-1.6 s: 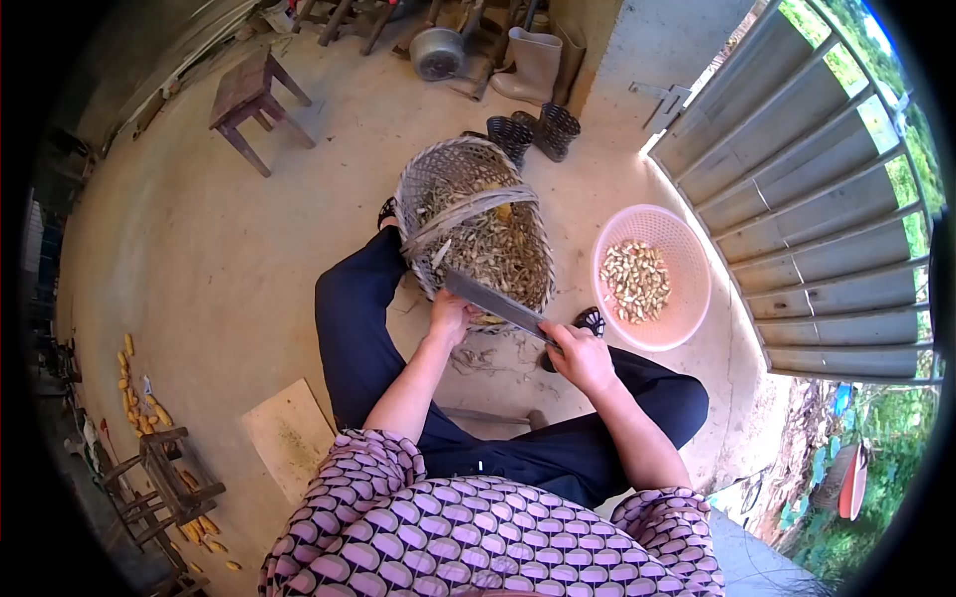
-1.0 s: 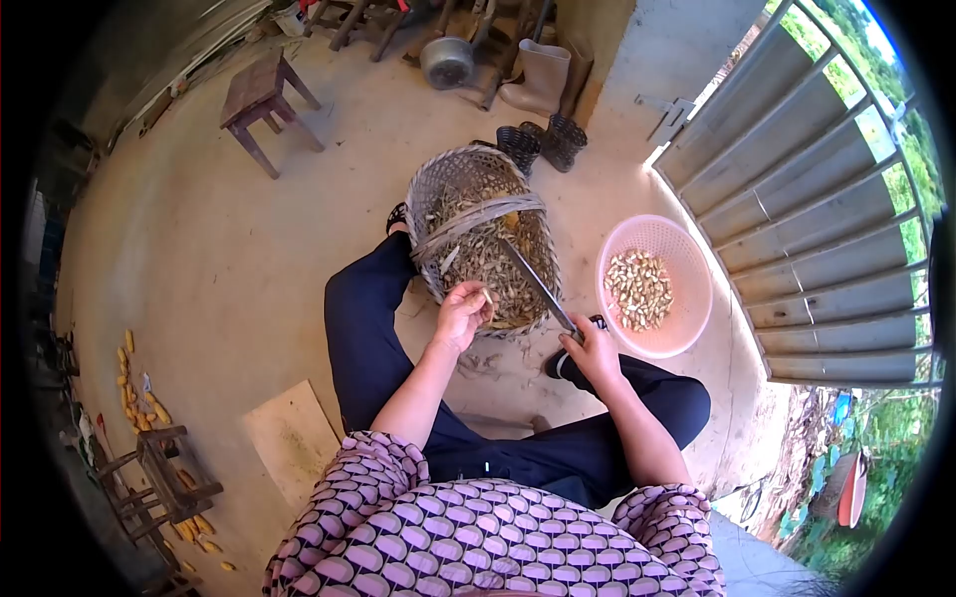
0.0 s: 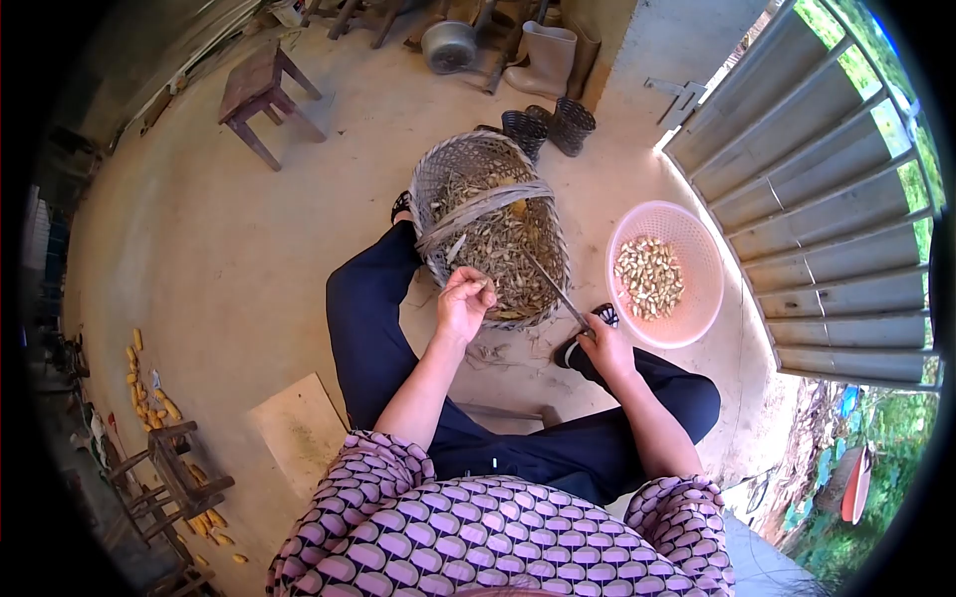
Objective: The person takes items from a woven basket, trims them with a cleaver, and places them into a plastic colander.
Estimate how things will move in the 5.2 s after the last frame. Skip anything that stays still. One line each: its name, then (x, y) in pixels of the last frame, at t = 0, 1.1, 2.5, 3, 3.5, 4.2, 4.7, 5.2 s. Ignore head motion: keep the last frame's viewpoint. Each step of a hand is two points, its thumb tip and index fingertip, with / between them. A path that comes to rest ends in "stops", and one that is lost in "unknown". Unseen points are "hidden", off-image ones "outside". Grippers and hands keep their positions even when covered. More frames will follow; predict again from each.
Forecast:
dark steel cleaver: (562, 297) (556, 272) (555, 278) (580, 264) (575, 260) (518, 299) (515, 314) (565, 283)
handful of small pale bulbs: (482, 285) (513, 325) (475, 278) hidden hidden hidden hidden (472, 274)
left hand: (474, 281)/(475, 276) (513, 333)/(521, 308) (467, 264)/(480, 268) (492, 281)/(498, 273) (516, 280)/(515, 272) (494, 273)/(499, 275) (472, 276)/(477, 277) (465, 269)/(473, 261)
right hand: (580, 340)/(584, 319) (558, 327)/(566, 302) (565, 330)/(567, 306) (579, 311)/(584, 292) (577, 307)/(582, 289) (570, 344)/(563, 318) (572, 354)/(559, 330) (584, 332)/(590, 309)

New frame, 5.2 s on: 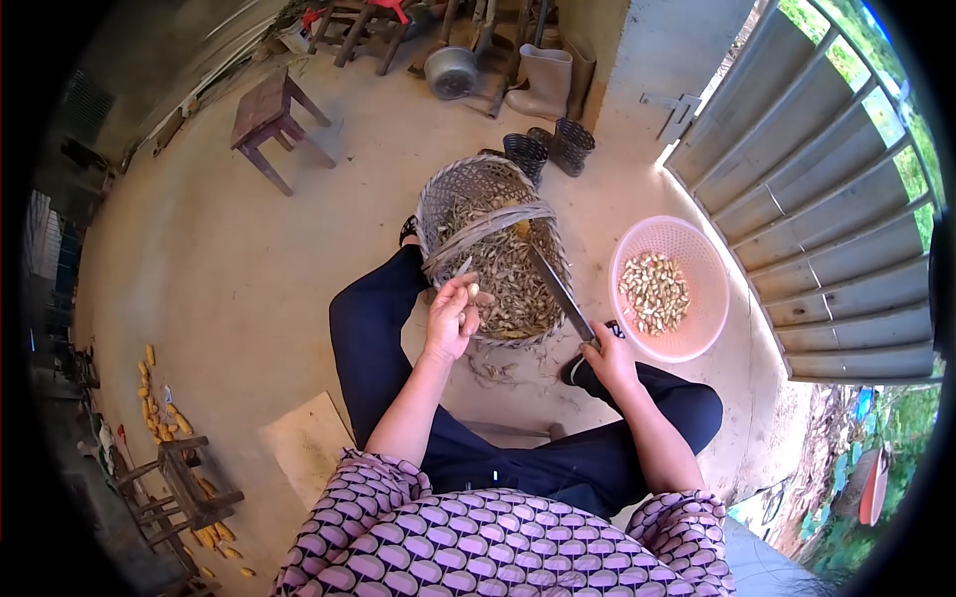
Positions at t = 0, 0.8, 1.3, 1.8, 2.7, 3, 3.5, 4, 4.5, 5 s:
dark steel cleaver: (565, 300) (547, 307) (546, 306) (544, 309) (522, 327) (517, 329) (551, 323) (559, 298) (564, 289) (560, 290)
handful of small pale bulbs: (472, 293) (492, 333) (488, 332) (488, 330) (489, 327) (485, 324) (476, 320) (482, 307) (492, 303) (503, 298)
left hand: (465, 288)/(473, 281) (494, 322)/(502, 315) (483, 328)/(491, 321) (476, 321)/(473, 315) (488, 311)/(487, 313) (486, 309)/(489, 309) (466, 309)/(471, 313) (485, 283)/(486, 285) (493, 314)/(491, 312) (506, 293)/(507, 286)
right hand: (584, 347)/(589, 324) (570, 354)/(575, 331) (569, 353)/(574, 330) (569, 354)/(573, 332) (560, 362)/(555, 340) (563, 364)/(556, 345) (575, 358)/(574, 336) (574, 343)/(580, 323) (575, 330)/(579, 315) (574, 339)/(579, 319)

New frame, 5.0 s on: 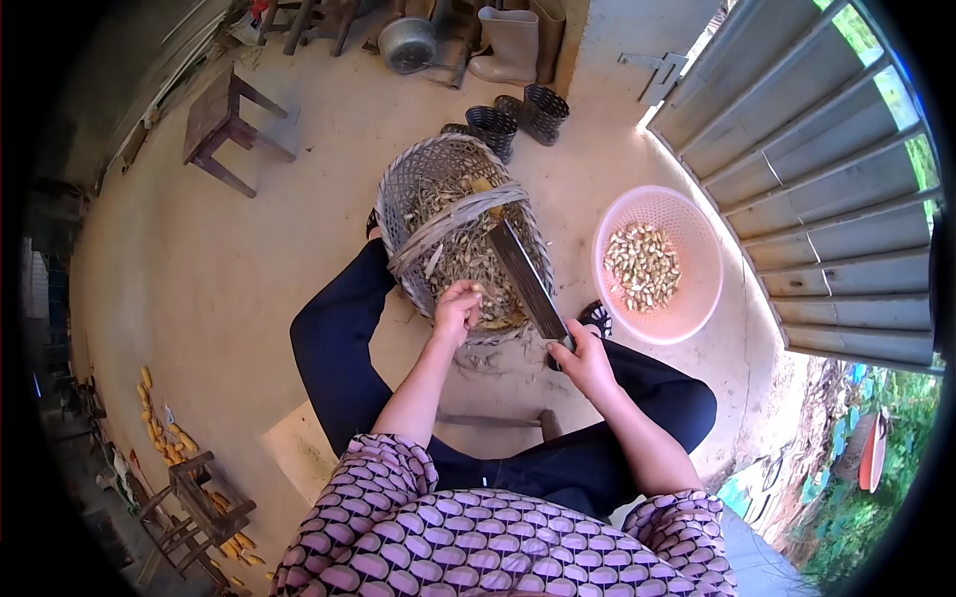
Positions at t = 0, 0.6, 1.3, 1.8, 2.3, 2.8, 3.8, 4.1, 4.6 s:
dark steel cleaver: (535, 293) (500, 335) (491, 344) (540, 303) (512, 335) (491, 339) (570, 276) (558, 278) (558, 270)
handful of small pale bulbs: (475, 298) hidden hidden (445, 320) (453, 336) (458, 336) (474, 322) hidden hidden
left hand: (477, 293)/(478, 284) (473, 313)/(473, 298) (454, 306)/(467, 306) (451, 325)/(444, 304) (454, 315)/(450, 316) (450, 310)/(443, 302) (465, 291)/(479, 298) (470, 271)/(472, 262) (484, 262)/(479, 255)
right hand: (553, 347)/(558, 323) (551, 376)/(547, 352) (552, 381)/(538, 359) (564, 352)/(567, 327) (545, 372)/(543, 346) (543, 376)/(537, 355) (573, 332)/(578, 311) (567, 329)/(573, 305) (567, 320)/(573, 301)

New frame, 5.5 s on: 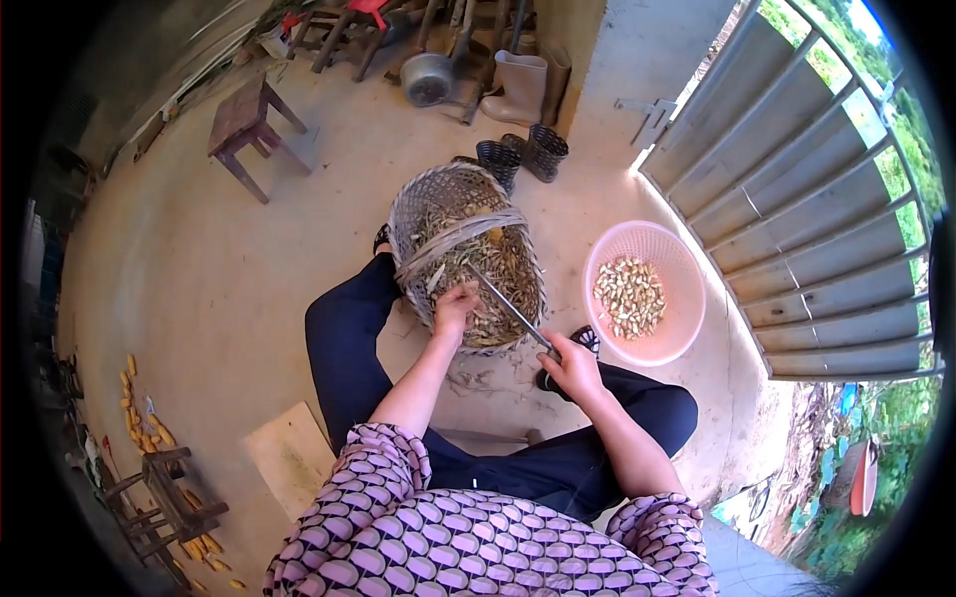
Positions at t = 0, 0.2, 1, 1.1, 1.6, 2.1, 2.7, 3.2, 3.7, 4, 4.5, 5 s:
dark steel cleaver: (512, 310) (496, 316) (536, 308) (531, 298) (495, 326) (489, 331) (525, 300) (224, 399) (241, 296) (346, 227) (648, 196) (592, 226)
handful of small pale bulbs: hidden hidden (448, 317) (446, 318) (455, 335) (459, 338) (441, 341) (450, 350) (452, 350) (474, 350) hidden hidden
left hand: (473, 295)/(477, 287) (473, 296)/(475, 296) (453, 316)/(450, 307) (453, 321)/(451, 310) (458, 315)/(456, 311) (444, 308)/(457, 303) (440, 328)/(446, 313) (449, 338)/(454, 330) (458, 335)/(464, 330) (476, 334)/(482, 329) (584, 289)/(590, 289) (474, 313)/(480, 309)
right hand: (542, 358)/(544, 335) (540, 360)/(537, 338) (556, 352)/(560, 330) (545, 348)/(554, 325) (536, 366)/(531, 342) (536, 367)/(530, 345) (533, 359)/(540, 331) (287, 589)/(268, 463) (287, 463)/(270, 384) (390, 439)/(396, 285) (623, 260)/(646, 232) (580, 286)/(602, 254)

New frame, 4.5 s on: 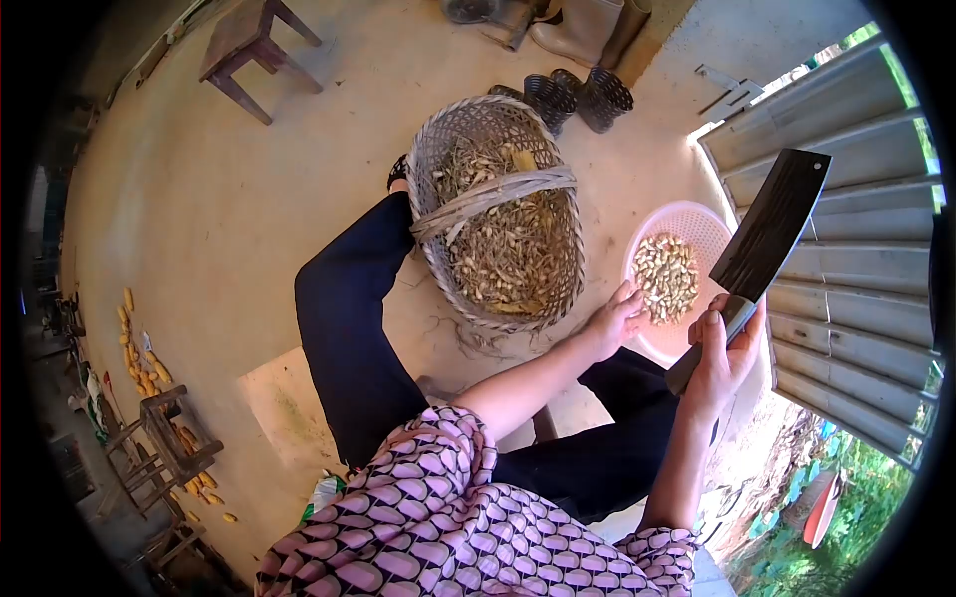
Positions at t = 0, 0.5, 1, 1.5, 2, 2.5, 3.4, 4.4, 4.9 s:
dark steel cleaver: (765, 242) (667, 226) (652, 229) (658, 258) (627, 234) (626, 243) (597, 285) (611, 293) (616, 299)
bunch of bulbs with dry stalks: hidden hidden hidden hidden hidden (505, 285) (495, 292) (584, 354) (594, 355)
left hand: (637, 290)/(641, 286) (498, 276)/(506, 272) (492, 260)/(496, 260) (494, 286)/(498, 279) (508, 285)/(512, 280) (500, 279)/(504, 275) (504, 285)/(507, 278) (587, 352)/(582, 357) (583, 379)/(576, 375)
right hand: (715, 313)/(747, 282) (641, 299)/(672, 263) (623, 330)/(652, 287) (632, 336)/(650, 308) (618, 304)/(632, 277) (616, 320)/(625, 295) (589, 346)/(595, 315) (593, 368)/(611, 331) (603, 359)/(611, 331)

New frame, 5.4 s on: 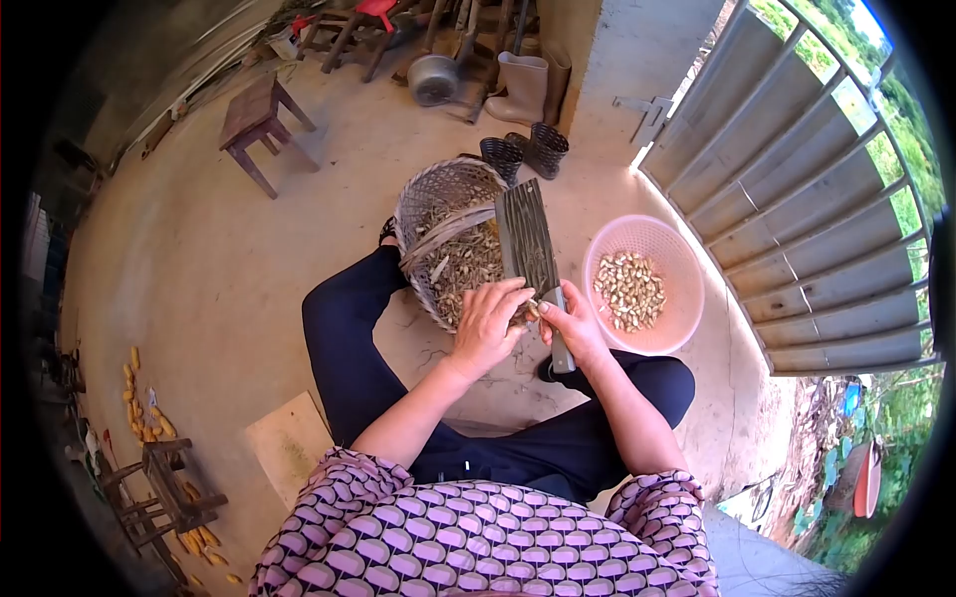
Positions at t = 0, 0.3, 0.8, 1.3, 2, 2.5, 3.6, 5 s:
dark steel cleaver: (532, 254) (533, 255) (484, 307) (483, 311) (518, 266) (520, 260) (519, 291) (533, 257)
bunch of bulbs with dry stalks: (529, 309) (516, 315) hidden hidden (491, 316) (501, 330) (433, 281) hidden
left hand: (524, 328)/(528, 294) (513, 324)/(513, 309) (461, 287)/(467, 289) (462, 289)/(468, 287) (488, 310)/(494, 307) (497, 322)/(498, 317) (431, 282)/(424, 276) (477, 266)/(478, 262)
right hand: (540, 305)/(542, 288) (534, 320)/(540, 293) (537, 341)/(537, 313) (538, 345)/(530, 315) (522, 327)/(528, 313) (526, 318)/(533, 306) (540, 329)/(546, 317) (541, 299)/(546, 289)

